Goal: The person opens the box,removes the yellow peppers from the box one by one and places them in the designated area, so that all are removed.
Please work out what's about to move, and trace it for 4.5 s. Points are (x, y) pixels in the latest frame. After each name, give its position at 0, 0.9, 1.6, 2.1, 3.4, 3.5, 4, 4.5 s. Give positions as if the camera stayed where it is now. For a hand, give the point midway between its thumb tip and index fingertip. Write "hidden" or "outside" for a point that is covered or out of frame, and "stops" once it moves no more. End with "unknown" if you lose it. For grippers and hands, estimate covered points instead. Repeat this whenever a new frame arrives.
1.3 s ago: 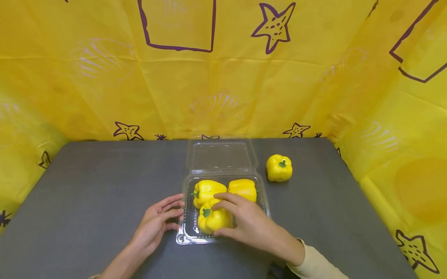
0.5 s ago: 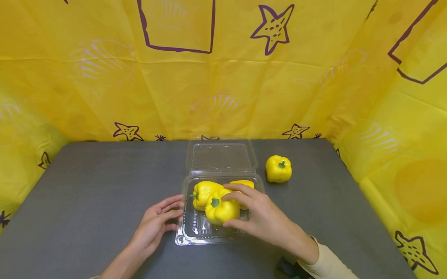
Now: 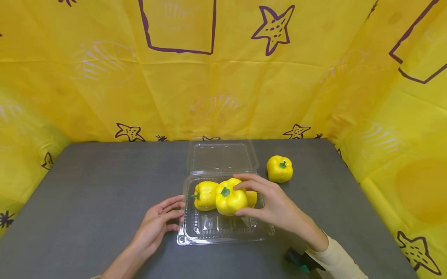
yellow bell pepper: (231, 198) (251, 183) (268, 177) (283, 173) (305, 160) (307, 160) (313, 161) (311, 166)
right hand: (233, 204) (256, 191) (276, 183) (294, 178) (317, 162) (318, 162) (324, 163) (320, 168)

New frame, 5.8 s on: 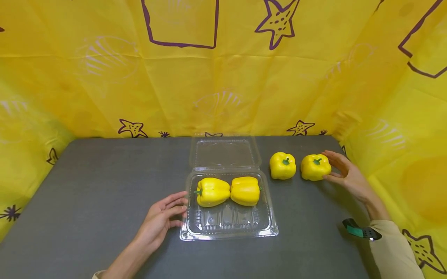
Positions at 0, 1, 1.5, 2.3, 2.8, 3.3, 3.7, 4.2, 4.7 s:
right hand: (323, 165) (324, 155) (302, 165) (266, 177) (246, 174) (231, 177) (220, 185) (209, 192) (204, 196)

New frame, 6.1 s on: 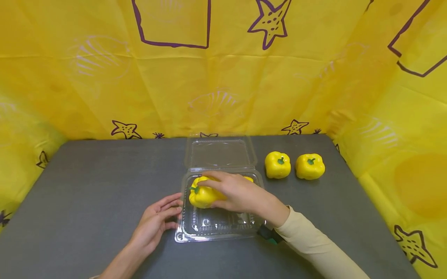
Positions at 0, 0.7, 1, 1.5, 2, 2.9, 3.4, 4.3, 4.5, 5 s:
yellow bell pepper: (207, 192) (219, 185) (228, 182) (241, 177) (262, 177) (284, 191) (286, 198) (287, 203) stops
right hand: (202, 197) (219, 191) (229, 188) (246, 182) (267, 182) (288, 193) (289, 200) (293, 202) (295, 195) (276, 191)

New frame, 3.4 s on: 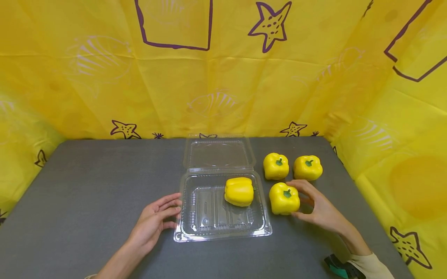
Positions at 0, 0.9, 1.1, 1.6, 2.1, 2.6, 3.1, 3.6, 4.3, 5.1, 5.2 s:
yellow bell pepper: (239, 191) (239, 191) (239, 191) (239, 191) (239, 191) (237, 194) (233, 196) (234, 196) (226, 199) (227, 195) (227, 194)
right hand: (287, 201) (291, 203) (293, 196) (274, 191) (252, 193) (237, 195) (231, 196) (232, 195) (225, 201) (224, 195) (225, 194)

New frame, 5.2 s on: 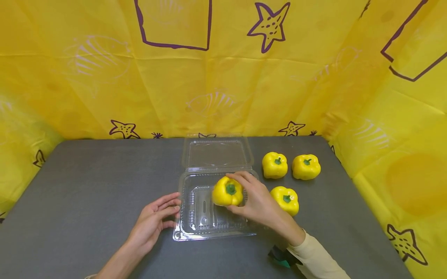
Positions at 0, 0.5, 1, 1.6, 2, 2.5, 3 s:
yellow bell pepper: (228, 191) (232, 190) (239, 186) (254, 181) (266, 179) (289, 177) (314, 180)
right hand: (224, 193) (228, 191) (236, 188) (252, 184) (266, 182) (290, 181) (315, 183)

